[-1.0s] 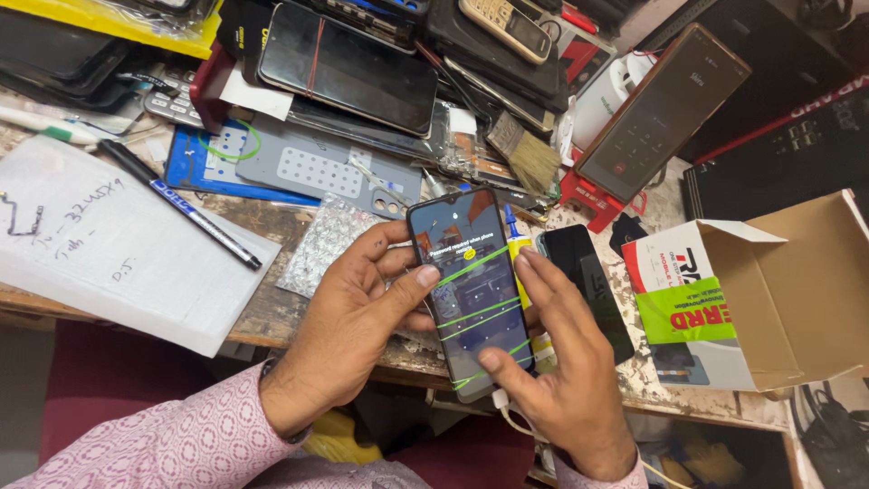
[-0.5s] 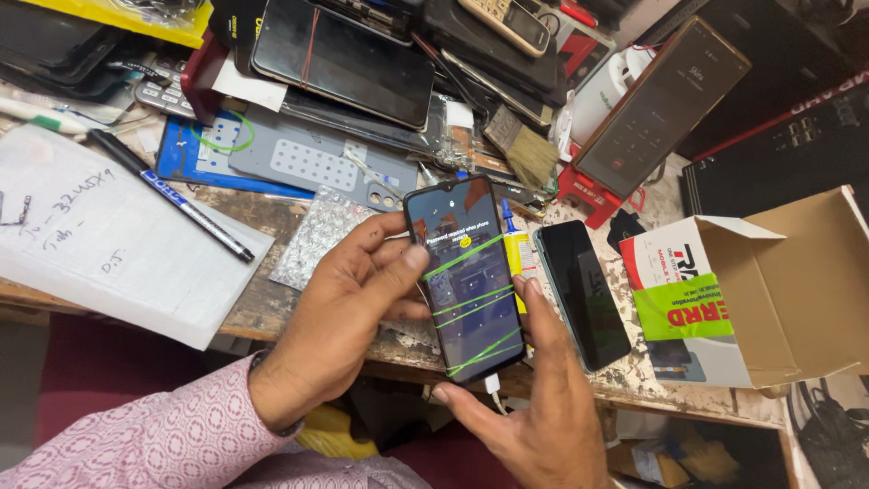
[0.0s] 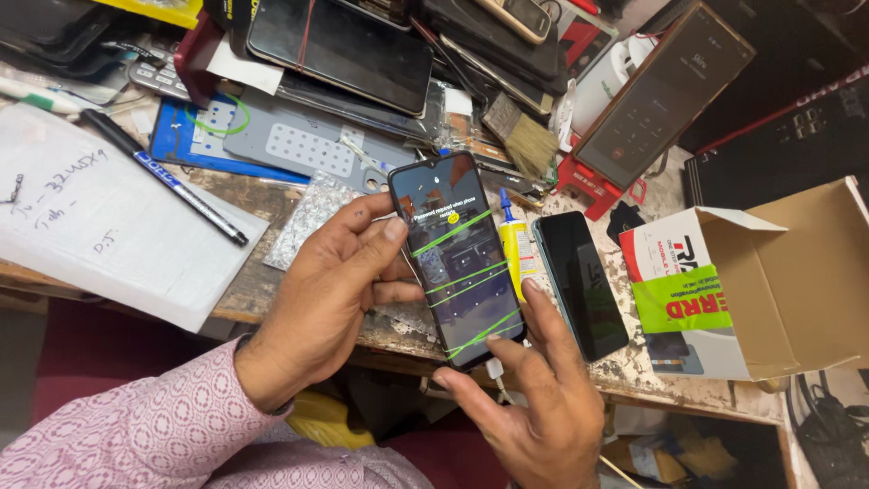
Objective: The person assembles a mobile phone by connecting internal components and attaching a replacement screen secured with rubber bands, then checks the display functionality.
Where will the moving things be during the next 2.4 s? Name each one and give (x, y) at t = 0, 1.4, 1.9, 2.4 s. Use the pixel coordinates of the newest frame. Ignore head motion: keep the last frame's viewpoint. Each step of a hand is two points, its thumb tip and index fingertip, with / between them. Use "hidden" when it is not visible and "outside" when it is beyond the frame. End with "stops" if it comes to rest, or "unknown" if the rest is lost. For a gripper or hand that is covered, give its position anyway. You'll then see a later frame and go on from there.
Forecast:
black smartphone with green rubber bands: (456, 261) (484, 250) (481, 252) (481, 258)
left hand: (393, 224)/(413, 202) (421, 210)/(513, 200) (419, 211)/(516, 207) (420, 213)/(519, 208)
right hand: (441, 376)/(495, 343) (436, 376)/(471, 287) (459, 374)/(484, 283) (484, 347)/(515, 242)

